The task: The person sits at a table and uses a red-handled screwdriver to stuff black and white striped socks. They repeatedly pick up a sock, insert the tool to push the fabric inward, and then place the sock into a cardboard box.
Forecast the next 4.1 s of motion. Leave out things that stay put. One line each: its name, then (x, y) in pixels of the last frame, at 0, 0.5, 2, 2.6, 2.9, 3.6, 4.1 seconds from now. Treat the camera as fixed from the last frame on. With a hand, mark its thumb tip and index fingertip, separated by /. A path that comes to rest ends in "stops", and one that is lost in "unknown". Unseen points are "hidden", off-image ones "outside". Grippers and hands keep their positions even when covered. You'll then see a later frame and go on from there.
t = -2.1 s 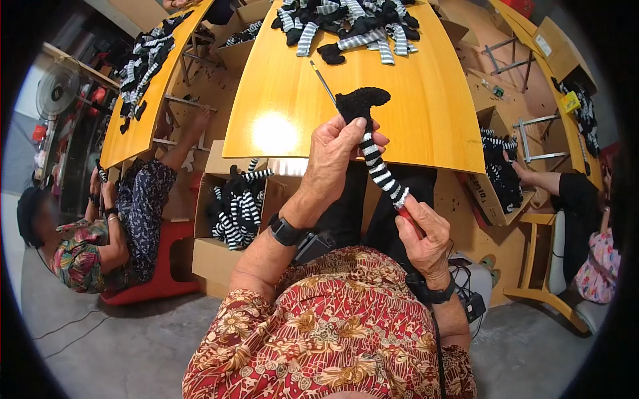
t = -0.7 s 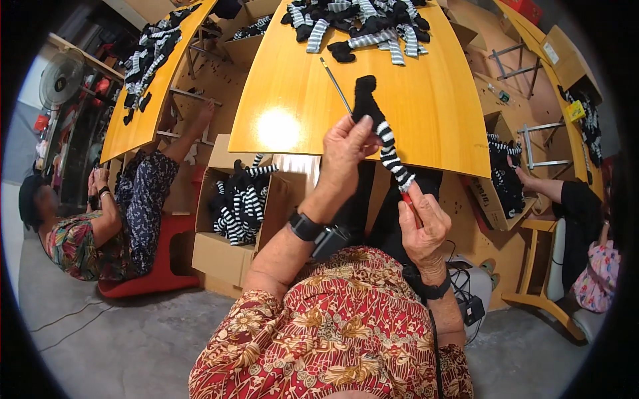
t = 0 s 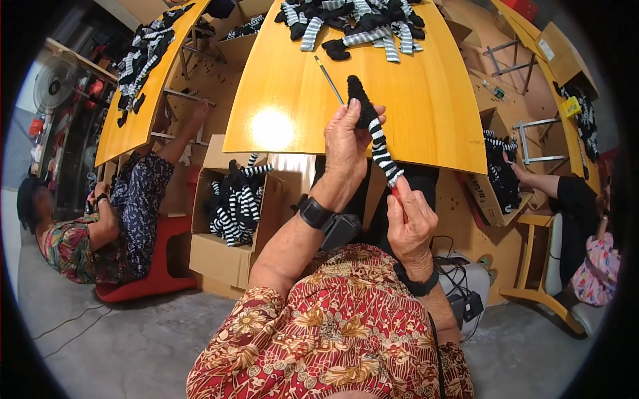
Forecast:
black and white striped sock: (376, 131) (373, 133) (385, 154) (382, 163) (383, 164) (390, 159) (393, 162)
red-handled screwdriver: (394, 189) (401, 185) (430, 219) stops
left hand: (354, 101)/(364, 104) (354, 110)/(360, 114) (358, 140)/(359, 136) (359, 137)/(364, 146) (366, 146)/(363, 151) (375, 138)/(375, 130) (383, 152)/(379, 151)
right hand: (396, 197)/(400, 176) (402, 194)/(403, 170) (442, 232)/(431, 211) (440, 226)/(430, 205) stops

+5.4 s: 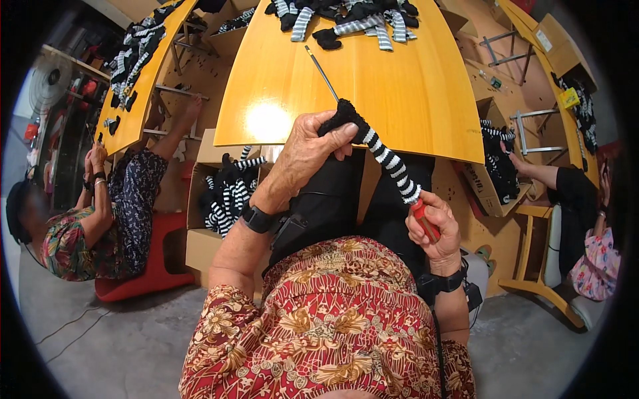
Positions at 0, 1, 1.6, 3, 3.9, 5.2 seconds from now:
black and white striped sock: (375, 145) (368, 130) (277, 137) (335, 146) (295, 154) (304, 131)
red-handled screwdriver: (416, 204) (400, 199) (375, 222) (364, 229) stops
thin metal rod: (327, 81) (327, 81) (327, 81) (327, 81) (326, 101) (348, 179)
left hand: (357, 130)/(357, 135) (314, 94)/(335, 100) (261, 108)/(263, 101) (332, 142)/(337, 132) (282, 127)/(294, 125) (281, 102)/(297, 99)
right hand: (431, 212)/(420, 191) (404, 213)/(405, 188) (390, 237)/(385, 214) (356, 109)/(357, 119) (364, 125)/(360, 117) (393, 218)/(387, 194)

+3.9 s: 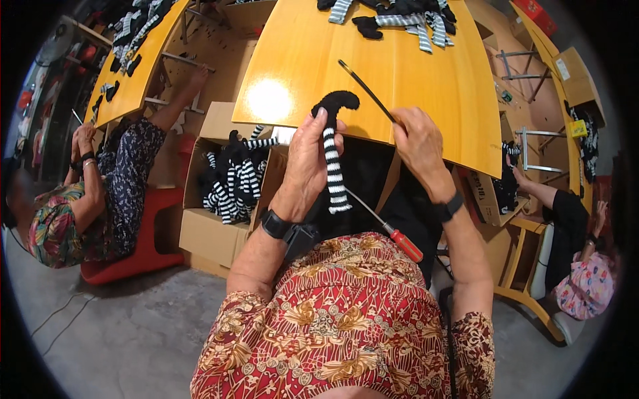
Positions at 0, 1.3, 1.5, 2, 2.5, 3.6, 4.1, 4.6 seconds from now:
black and white striped sock: (329, 143) (341, 120) (360, 126) (389, 121) (402, 155) (405, 155) (406, 143) (404, 146)
thin metal rod: (368, 92) (393, 180) (400, 184) hidden hidden hidden hidden hidden
left hand: (320, 111)/(332, 111) (322, 84)/(338, 84) (354, 88)/(363, 85) (412, 125)/(412, 112) (384, 137)/(386, 110) (394, 143)/(380, 153) (386, 113)/(400, 107) (394, 115)/(406, 113)
right hand: (401, 123)/(397, 114) (423, 222)/(424, 199) (416, 212)/(421, 180) (428, 195)/(426, 166) (447, 222)/(435, 203) (442, 219)/(432, 202) (439, 213)/(428, 200) (430, 207)/(423, 190)

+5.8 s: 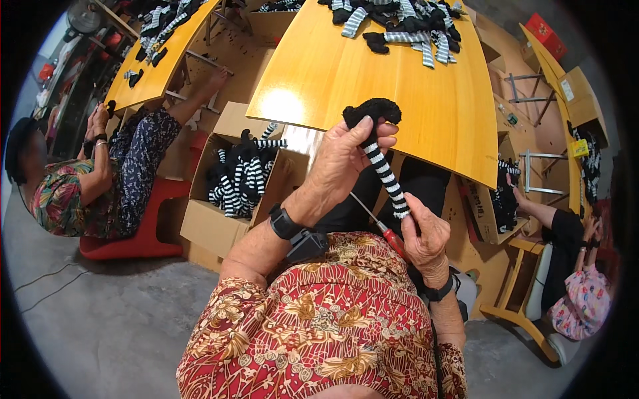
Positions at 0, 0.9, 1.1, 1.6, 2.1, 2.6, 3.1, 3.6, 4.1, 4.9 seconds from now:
black and white striped sock: (373, 152) (348, 136) (323, 127) (282, 129) (340, 154) (257, 162) (273, 166) hidden hidden hidden
red-handled screwdriver: (382, 227) (382, 227) (382, 227) (382, 227) (382, 227) (356, 199) (401, 207) (360, 192) (425, 108) (455, 125)
thin metal rod: hidden (397, 200) (403, 185) (393, 108) (337, 84) (338, 91) stops
inside-out grey striped sock with black foot: (397, 37) (397, 37) (397, 37) (397, 37) (397, 37) (397, 37) (397, 37) (397, 37) (397, 37) (386, 101)
left hand: (364, 115)/(378, 116) (340, 101)/(352, 103) (309, 95)/(320, 94) (261, 99)/(278, 97) (346, 123)/(358, 123) (260, 139)/(266, 139) (282, 165)/(286, 165) (313, 163)/(324, 148) (347, 78)/(364, 85) (371, 100)/(375, 83)
right hand: (409, 213)/(409, 194) (406, 212)/(403, 203) (437, 218)/(435, 215) (434, 140)/(434, 144) (364, 116)/(363, 116) (361, 206)/(361, 191) (400, 216)/(395, 207) (369, 210)/(365, 197) (457, 140)/(446, 115) (478, 144)/(472, 134)

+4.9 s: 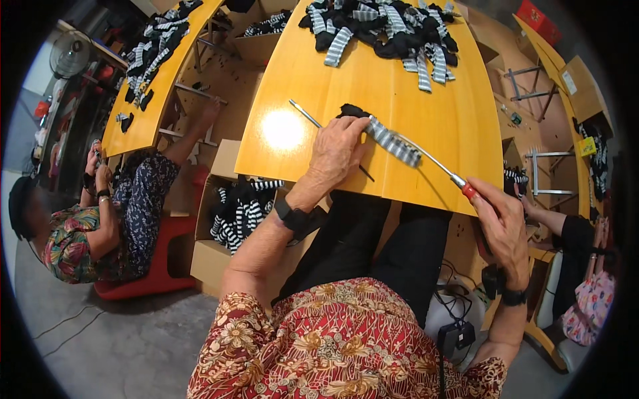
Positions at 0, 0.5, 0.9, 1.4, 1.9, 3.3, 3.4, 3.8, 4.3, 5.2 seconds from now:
red-handled screwdriver: (455, 179) (429, 151) (424, 174) stops
inside-out grey striped sock with black foot: (382, 136) (383, 113) (375, 169) (488, 199) (462, 211) (402, 189) (401, 186) (402, 183) (403, 177) (396, 172)
left hand: (364, 142)/(368, 123) (359, 117)/(360, 107) (373, 170)/(373, 170) (368, 189)/(375, 172) (203, 112)/(196, 100) (397, 207)/(400, 189) (392, 204)/(396, 189) (385, 223)/(391, 208) (380, 212)/(384, 207) (390, 210)/(384, 206)
right hand: (482, 195)/(476, 181) (434, 182)/(434, 158) (418, 186)/(417, 164) (486, 222)/(481, 214) (460, 231)/(463, 222) (400, 230)/(408, 209) (403, 225)/(407, 208) (406, 214)/(404, 207) (394, 225)/(401, 214) (400, 215)/(397, 216)

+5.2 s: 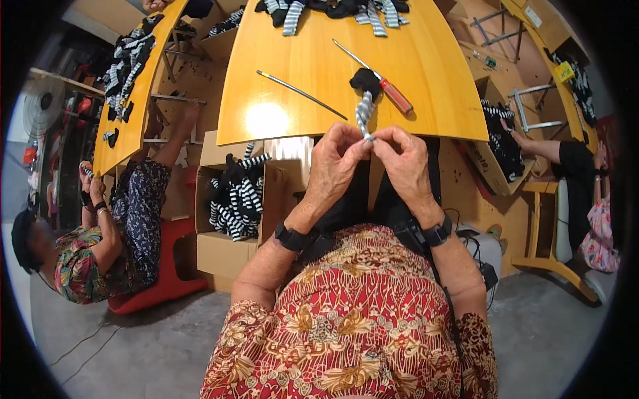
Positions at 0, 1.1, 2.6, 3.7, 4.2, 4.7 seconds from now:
inside-out grey striped sock with black foot: (365, 105) (380, 116) (374, 124) (366, 122) (372, 120) (375, 124)
right hand: (378, 139)/(376, 142) (379, 136)/(377, 136) (381, 138)/(380, 137) (388, 135)/(386, 133) (376, 141)/(376, 136) (379, 142)/(382, 139)

